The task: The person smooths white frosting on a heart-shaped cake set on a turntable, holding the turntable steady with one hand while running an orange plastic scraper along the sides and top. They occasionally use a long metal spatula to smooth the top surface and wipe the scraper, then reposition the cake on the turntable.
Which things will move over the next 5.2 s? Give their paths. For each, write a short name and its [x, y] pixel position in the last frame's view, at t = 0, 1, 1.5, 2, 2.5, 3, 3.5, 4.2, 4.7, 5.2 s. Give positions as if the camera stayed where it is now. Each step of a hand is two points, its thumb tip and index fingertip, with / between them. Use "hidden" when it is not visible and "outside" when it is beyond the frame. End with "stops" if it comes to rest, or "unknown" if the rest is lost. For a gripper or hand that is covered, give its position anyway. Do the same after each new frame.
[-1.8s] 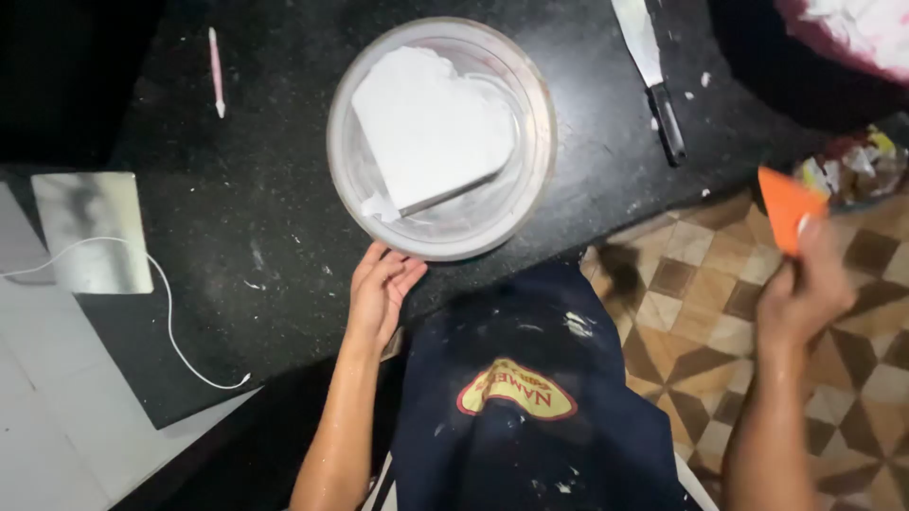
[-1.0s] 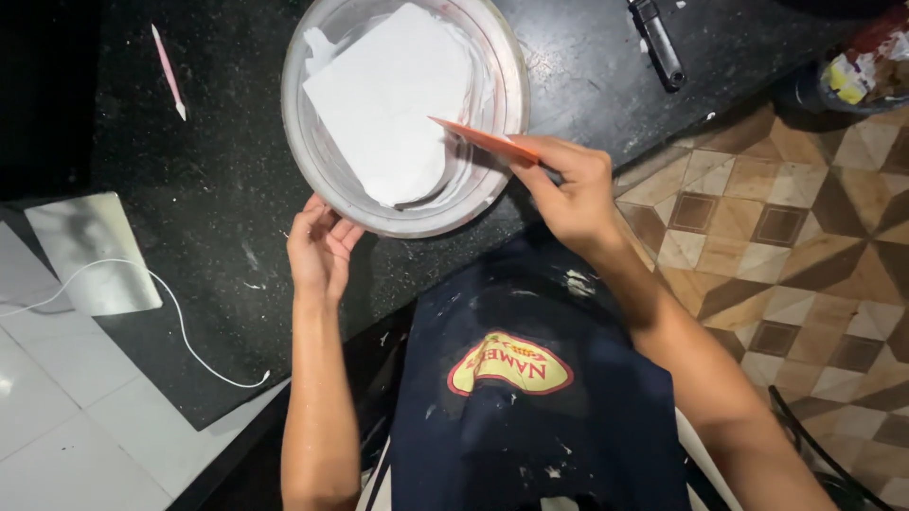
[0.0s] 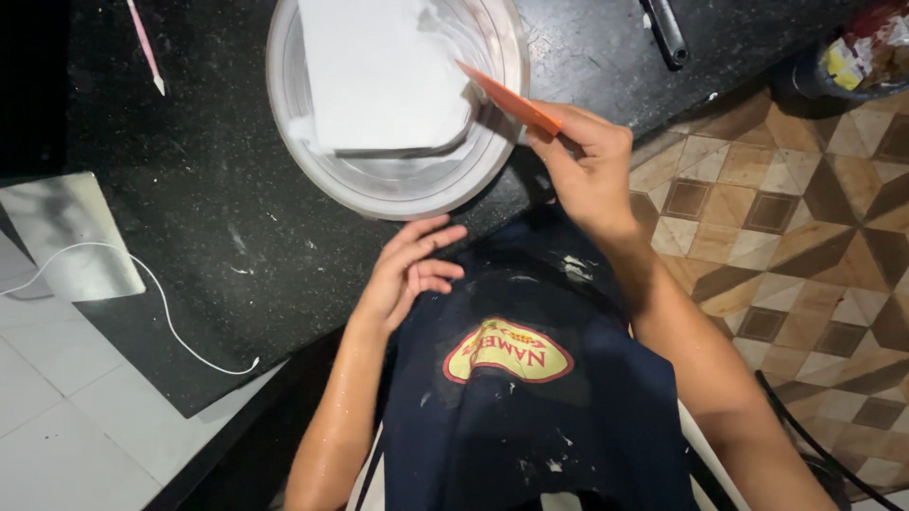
orange plastic scraper: [511, 101] [533, 157] [891, 39] [495, 18] [473, 81] [512, 114] [509, 97] [487, 110] [484, 110] [507, 165]
white heart-shaped cake: [381, 71] [376, 60] [375, 73] [371, 98] [365, 91] [378, 93] [381, 95] [382, 101] [387, 96] [377, 76]
left hand: [421, 238]/[437, 214] [371, 199]/[375, 183] [406, 228]/[416, 210] [338, 199]/[349, 187] [362, 204]/[366, 186] [416, 222]/[426, 205] [396, 216]/[403, 207] [367, 201]/[376, 190] [364, 191]/[370, 177] [410, 212]/[413, 200]
right hand: [535, 137]/[528, 107] [549, 190]/[555, 174] [880, 102]/[906, 67] [505, 53]/[505, 28] [495, 120]/[490, 85] [527, 153]/[522, 122] [524, 138]/[522, 107] [506, 142]/[499, 116] [523, 129]/[514, 109] unknown

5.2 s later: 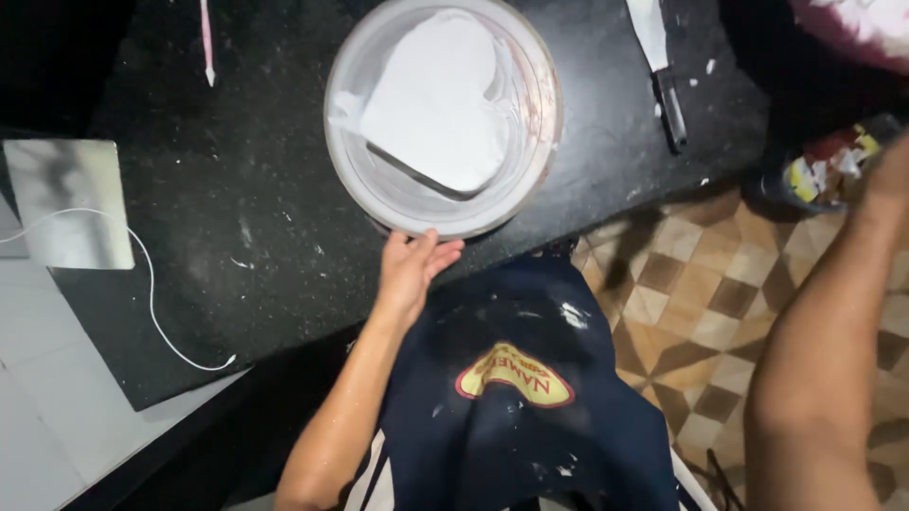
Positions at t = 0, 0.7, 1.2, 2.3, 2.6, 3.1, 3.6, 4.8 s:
orange plastic scraper: [539, 199] [555, 265] [290, 262] [531, 156] [500, 140] [503, 137] [524, 137] [536, 164]
round cake turntable: [442, 118] [430, 95] [430, 95] [438, 107] [436, 115] [432, 115] [421, 128] [430, 108]
white heart-shaped cake: [438, 102] [435, 79] [435, 79] [425, 95] [424, 105] [418, 114] [416, 122] [415, 100]
small dark wiping cloth: hidden [408, 241] [296, 278] [407, 265] stops
left hand: [430, 230]/[431, 218] [403, 235]/[389, 221] [307, 272]/[281, 252] [350, 205]/[370, 187] [354, 209]/[373, 189] [392, 215]/[400, 200] [392, 213]/[397, 201] [376, 192]/[389, 186]

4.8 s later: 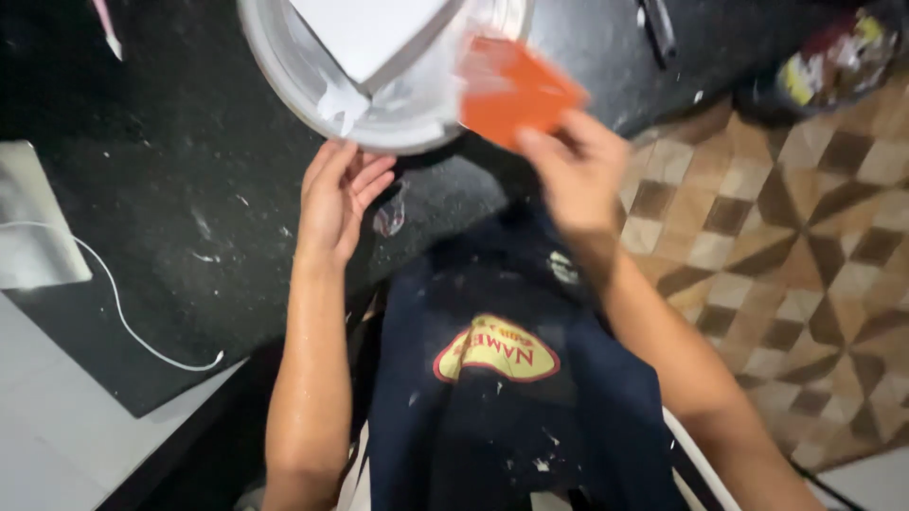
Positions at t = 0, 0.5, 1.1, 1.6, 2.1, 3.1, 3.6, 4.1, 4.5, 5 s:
orange plastic scraper: [514, 91] outside [432, 235] [402, 238] [523, 113] [456, 72] [473, 68] [487, 67] [477, 63] [448, 80]
round cake turntable: [386, 31] [362, 26] [366, 29] [366, 29] [373, 41] [372, 59] [364, 62] [358, 68] [354, 71] [363, 79]
white heart-shaped cake: [369, 26] [356, 8] [367, 15] [367, 15] [376, 27] [363, 62] [372, 59] [365, 58] [356, 65] [359, 75]
small dark wiping cloth: [388, 212] [388, 212] [357, 230] [381, 232] [326, 193] stops
left hand: [348, 145]/[362, 139] [361, 169]/[369, 147] [337, 221]/[325, 202] [337, 216]/[309, 194] [320, 163]/[337, 139] [352, 163]/[370, 153] [382, 168]/[392, 152] [380, 164]/[391, 151] [372, 163]/[390, 159] [347, 151]/[352, 140]
right hand: [540, 132]/[541, 117] [897, 67]/outside [449, 257]/[432, 234] [427, 251]/[416, 226] [540, 155]/[540, 134] [480, 110]/[472, 78] [488, 105]/[484, 71] [491, 104]/[490, 59] [471, 92]/[480, 46] [443, 108]/[448, 61]

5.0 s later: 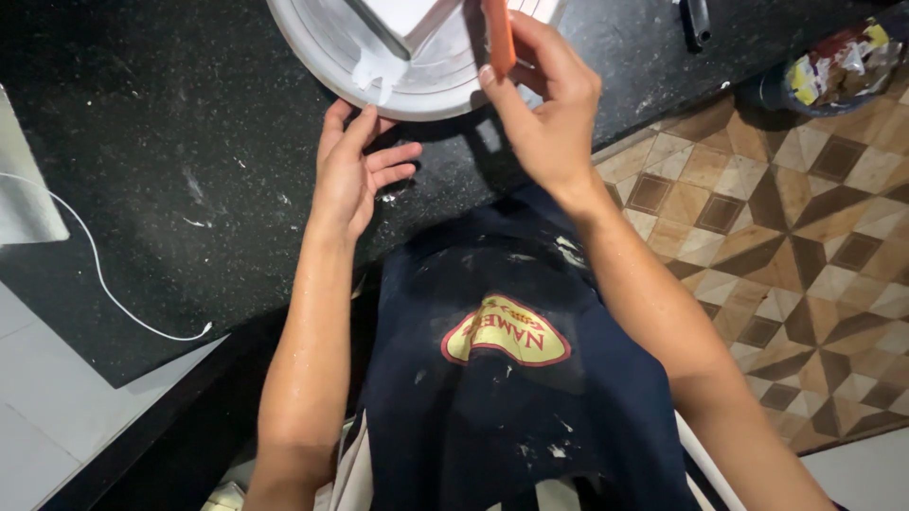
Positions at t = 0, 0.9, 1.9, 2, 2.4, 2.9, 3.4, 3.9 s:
orange plastic scraper: [498, 34] [559, 53] outside outside outside outside [520, 22] [540, 22]
round cake turntable: [412, 20] outside outside outside outside outside outside [389, 3]
white heart-shaped cake: [402, 16] outside outside outside outside outside outside outside
left hand: [366, 106]/[367, 94] [433, 139]/[437, 114] [352, 113]/[364, 97] [346, 111]/[356, 99] [365, 114]/[374, 111] [406, 117]/[416, 104] [375, 110]/[377, 97] [373, 107]/[378, 99]
right hand: [488, 66]/[502, 11] [565, 102]/[566, 82] outside outside outside [525, 14]/outside [526, 72]/[530, 19] [536, 60]/[546, 6]

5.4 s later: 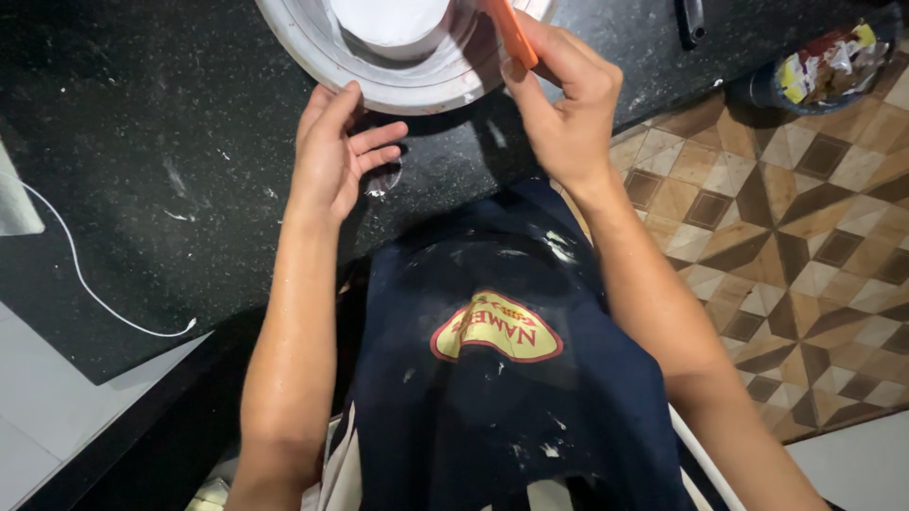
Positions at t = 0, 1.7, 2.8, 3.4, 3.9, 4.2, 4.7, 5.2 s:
orange plastic scraper: [511, 31] outside [523, 205] [621, 145] [636, 149] [632, 143] [641, 145] [678, 140]
round cake turntable: [405, 17] outside outside outside outside outside outside [413, 30]
white heart-shaped cake: [392, 20] outside outside outside outside outside outside [412, 3]
small dark wiping cloth: [381, 173] [381, 173] [383, 202] [351, 240] stops
left hand: [347, 84]/[360, 77] [337, 103]/[328, 84] [388, 192]/[363, 159] [340, 134]/[348, 110] [249, 88]/[267, 53] [329, 113]/[348, 85] [368, 137]/[377, 121] [295, 128]/[305, 105]
right hand: [512, 56]/[510, 12] [888, 30]/outside [540, 229]/[536, 215] [625, 187]/[627, 170] [644, 186]/[647, 166] [642, 178]/[644, 157] [649, 181]/[653, 160] [681, 178]/[686, 162]

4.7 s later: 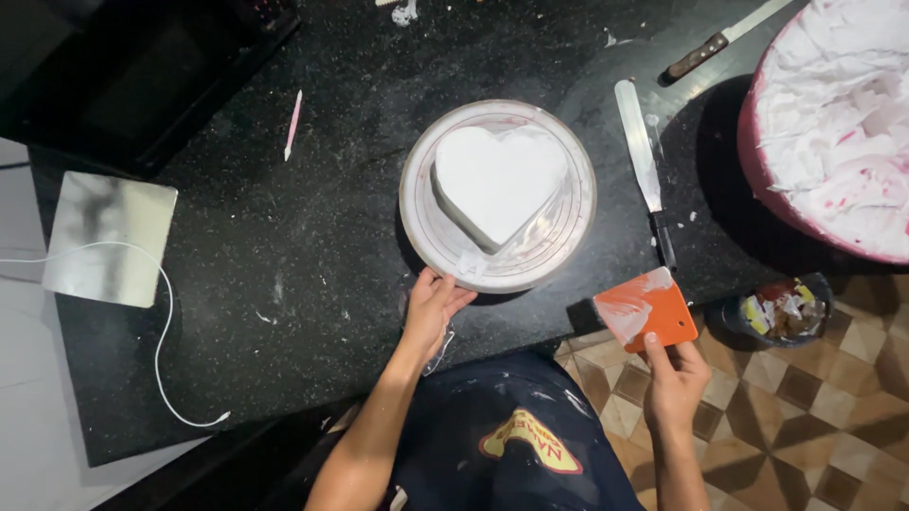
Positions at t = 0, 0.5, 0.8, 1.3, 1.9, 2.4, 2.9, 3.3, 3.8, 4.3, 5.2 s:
orange plastic scraper: [645, 309] [670, 310] [666, 259] [644, 249] [550, 251] [545, 243] [560, 242] [568, 244] [634, 270] [798, 308] [580, 262]
round cake turntable: [497, 196] [496, 216] [491, 202] [480, 201] [490, 205] [485, 210] [474, 213] [475, 216] [487, 200] [499, 194] [499, 194]
white heart-shaped cake: [497, 182] [499, 202] [493, 199] [480, 201] [487, 204] [477, 211] [475, 212] [477, 212] [483, 193] [499, 179] [499, 179]
small dark wiping cloth: [440, 345] [440, 345] [440, 345] [440, 345] [440, 345] [440, 345] [440, 345] [440, 345] [440, 345] [434, 317] [375, 361]
long metal spatula with black handle: [645, 170] [645, 170] [645, 170] [645, 170] [645, 170] [645, 170] [645, 170] [645, 170] [645, 170] [645, 170] [639, 197]
left hand: [449, 274]/[455, 265] [404, 259]/[411, 246] [458, 299]/[463, 287] [424, 282]/[429, 276] [431, 276]/[436, 271] [442, 279]/[445, 277] [476, 299]/[482, 289] [476, 296]/[477, 286] [452, 286]/[449, 268] [439, 312]/[418, 285] [389, 354]/[383, 350]
right hand: [652, 335]/[654, 322] [675, 336]/[678, 326] [674, 281]/[691, 263] [644, 273]/[662, 258] [566, 272]/[569, 256] [557, 268]/[561, 247] [568, 265]/[573, 243] [568, 264]/[577, 240] [642, 295]/[653, 288] [793, 330]/[797, 313] [687, 258]/[693, 241]

